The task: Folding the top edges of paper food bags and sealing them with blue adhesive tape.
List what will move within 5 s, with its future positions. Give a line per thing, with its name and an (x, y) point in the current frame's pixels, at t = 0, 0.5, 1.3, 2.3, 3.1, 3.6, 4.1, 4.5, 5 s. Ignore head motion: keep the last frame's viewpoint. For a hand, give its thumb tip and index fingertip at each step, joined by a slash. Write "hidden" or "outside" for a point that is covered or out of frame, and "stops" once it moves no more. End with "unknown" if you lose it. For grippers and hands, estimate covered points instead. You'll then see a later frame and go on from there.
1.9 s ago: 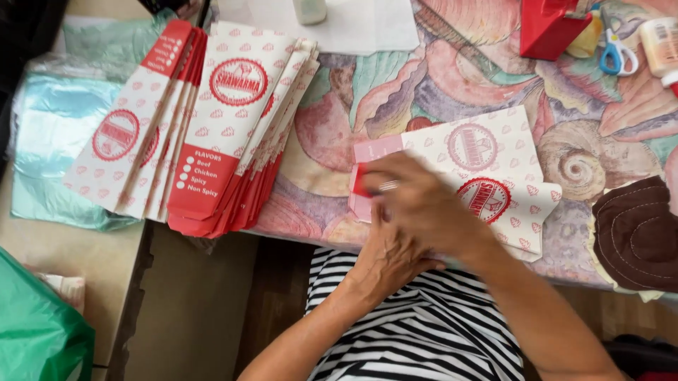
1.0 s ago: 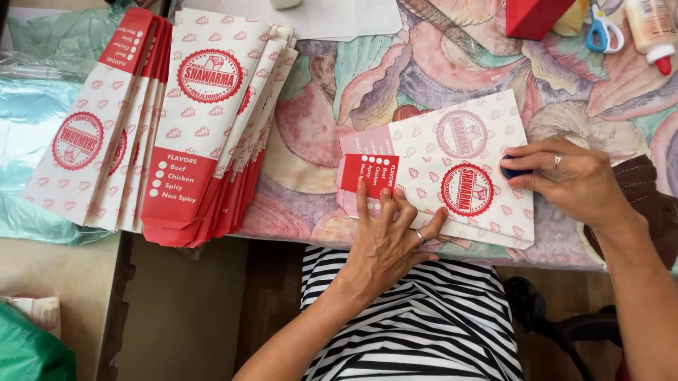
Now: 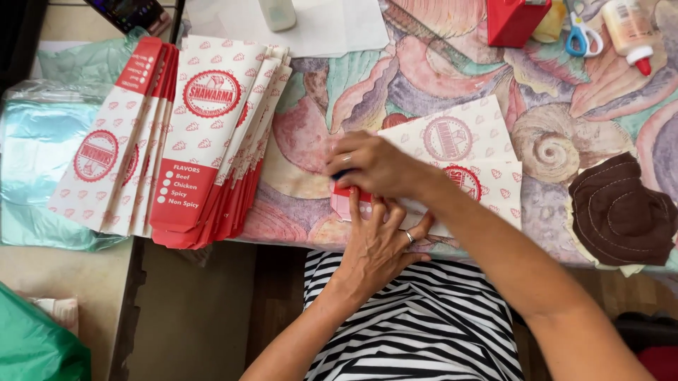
round dark blue cap: (341, 173) (547, 175) stops
red and white shawarma paper wrapper: (436, 184) (430, 188) (204, 126) (199, 137) stops
red and white shawarma paper wrapper: (429, 146) (429, 146) (429, 146) (430, 175) stops
left hand: (426, 260)/(432, 214) (393, 221)/(434, 200) (159, 153)/(170, 142) (393, 231)/(380, 221) (394, 224)/(388, 213) (394, 219)/(387, 212) (388, 218)/(382, 213) (384, 215)/(381, 216) (363, 218)/(355, 215)
right hand: (331, 189)/(327, 176) (536, 180)/(540, 168) (541, 181)/(549, 159) (460, 238)/(459, 225) (462, 235)/(459, 226) (451, 246)/(459, 226) (454, 233)/(456, 230) (404, 228)/(406, 222) (406, 226)/(408, 221)

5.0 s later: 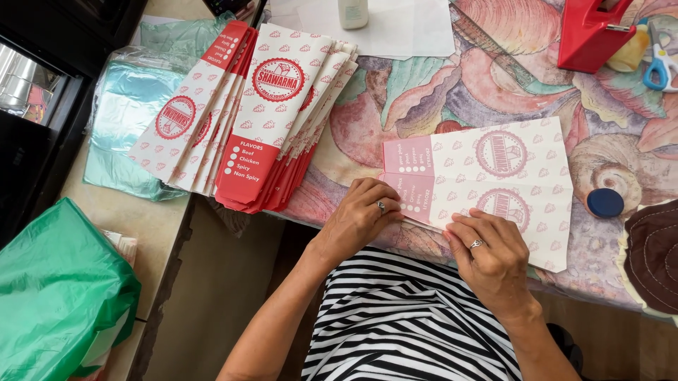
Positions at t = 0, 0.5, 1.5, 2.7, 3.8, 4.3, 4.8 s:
round dark blue cap: (604, 202) (604, 202) (604, 202) (604, 202) (604, 202) (610, 198) (587, 261)
left hand: (406, 214)/(398, 209) (401, 210)/(394, 209) (402, 205)/(384, 204) (433, 258)/(444, 219) (437, 281)/(472, 224) (439, 281)/(474, 224) (438, 277)/(469, 223)
right hand: (447, 229)/(450, 224) (446, 228)/(451, 228) (453, 223)/(452, 217) (481, 231)/(486, 229) (512, 245)/(520, 241) (588, 202)/(611, 196) (568, 269)/(574, 255)

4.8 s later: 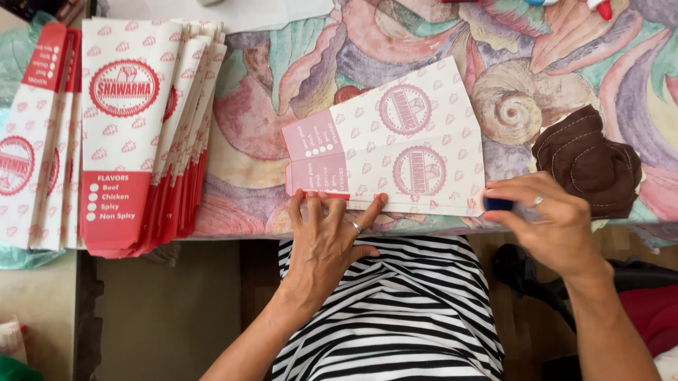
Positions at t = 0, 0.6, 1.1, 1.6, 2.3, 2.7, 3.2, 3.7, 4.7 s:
round dark blue cap: (498, 202) (445, 207) (485, 204) (254, 184) stops
left hand: (374, 253)/(385, 194) (380, 256)/(382, 193) (384, 257)/(368, 185) (374, 235)/(362, 189) (272, 185)/(266, 171) (295, 192)/(294, 178) (358, 223)/(362, 211) (383, 219)/(374, 191) (386, 216)/(373, 188)
right hand: (484, 214)/(486, 199) (428, 220)/(431, 202) (478, 222)/(491, 188) (384, 213)/(387, 195) (404, 210)/(404, 201) (406, 209)/(405, 199) (404, 200)/(408, 201) (399, 192)/(412, 197) (378, 182)/(384, 184)

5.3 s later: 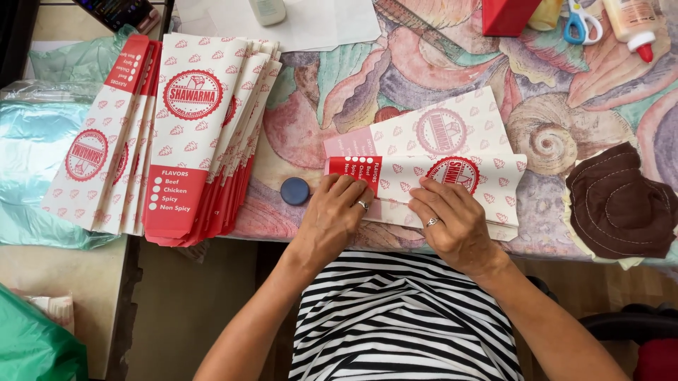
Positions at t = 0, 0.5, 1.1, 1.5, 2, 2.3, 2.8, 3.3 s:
round dark blue cap: (295, 190) (295, 190) (295, 190) (295, 190) (295, 190) (289, 180) (359, 167) (505, 163)
left hand: (366, 197)/(370, 198) (358, 193)/(368, 194) (367, 200)/(379, 191) (375, 201)/(376, 205) (425, 266)/(409, 211) (409, 229)/(399, 215) (418, 256)/(414, 209) (426, 256)/(412, 202)
right hand: (410, 203)/(412, 204) (475, 217)/(474, 211) (478, 210)/(478, 207) (486, 224)/(487, 219) (407, 190)/(406, 194) (283, 202)/(283, 196) (352, 174)/(347, 165) (500, 176)/(496, 163)

